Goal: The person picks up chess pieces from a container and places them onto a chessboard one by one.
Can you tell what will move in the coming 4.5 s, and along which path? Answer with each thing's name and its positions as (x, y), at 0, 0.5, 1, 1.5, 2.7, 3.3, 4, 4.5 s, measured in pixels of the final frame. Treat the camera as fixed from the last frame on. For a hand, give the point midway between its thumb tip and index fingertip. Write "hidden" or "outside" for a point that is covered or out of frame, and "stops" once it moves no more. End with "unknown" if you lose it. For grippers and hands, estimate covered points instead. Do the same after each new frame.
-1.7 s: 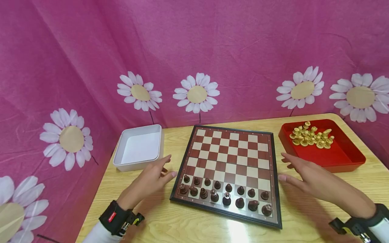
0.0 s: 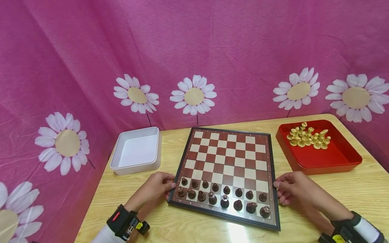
left hand: (180, 180) (179, 181) (178, 182) (178, 184) (180, 191) (182, 194) stops
right hand: (273, 183) (272, 185) (272, 185) (271, 183) (271, 176) stops

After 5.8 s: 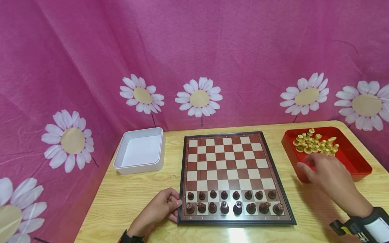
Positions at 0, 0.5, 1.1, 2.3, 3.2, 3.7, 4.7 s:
gold chess rook: (308, 149) (308, 149) (308, 149) (307, 148) (310, 145) (305, 137) (263, 132)
right hand: (299, 161) (309, 150) (310, 145) (303, 144) (307, 144) (301, 135) (261, 129)

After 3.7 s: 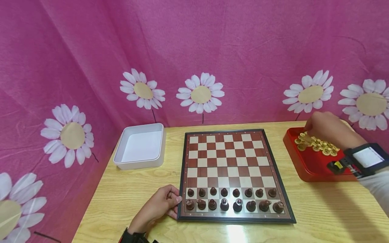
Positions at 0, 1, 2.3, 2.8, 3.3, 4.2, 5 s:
gold chess rook: (308, 136) (265, 130) (256, 135) stops
right hand: (303, 134) (263, 127) (254, 132) (253, 132) (258, 129) (290, 134) (298, 144)

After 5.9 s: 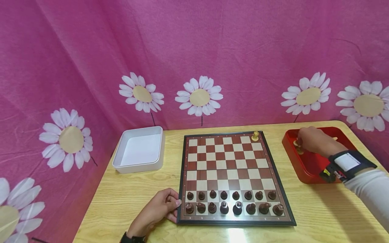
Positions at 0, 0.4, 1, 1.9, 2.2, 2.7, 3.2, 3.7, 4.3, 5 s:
gold chess knight: (300, 149) (300, 150) (302, 144) (284, 131) (275, 130) (255, 131) (249, 133) (246, 138) stops
right hand: (296, 147) (297, 147) (296, 141) (281, 131) (271, 128) (253, 128) (247, 131) (245, 133) (244, 133) (253, 128)

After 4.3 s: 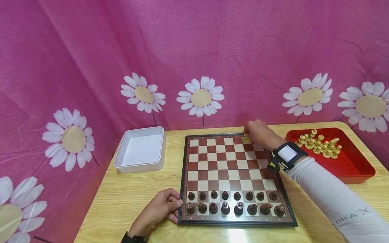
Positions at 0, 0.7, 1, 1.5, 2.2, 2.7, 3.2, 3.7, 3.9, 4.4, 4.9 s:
gold chess bishop: (309, 144) (309, 144) (309, 144) (309, 144) (309, 144) (309, 144) (309, 145) (309, 145) (310, 143) (304, 136) (285, 132)
right hand: (246, 134) (255, 129) (269, 126) (295, 122) (307, 138) (306, 143) (307, 144) (307, 142) (308, 137) (301, 129) (282, 128)

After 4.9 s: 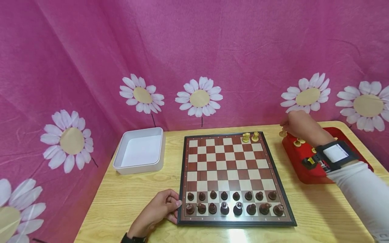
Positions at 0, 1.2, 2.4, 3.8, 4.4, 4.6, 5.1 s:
gold chess bishop: (283, 132) (249, 129) (237, 138) stops
right hand: (281, 128) (249, 125) (237, 134) (236, 134) (247, 128) (255, 125) (281, 123)

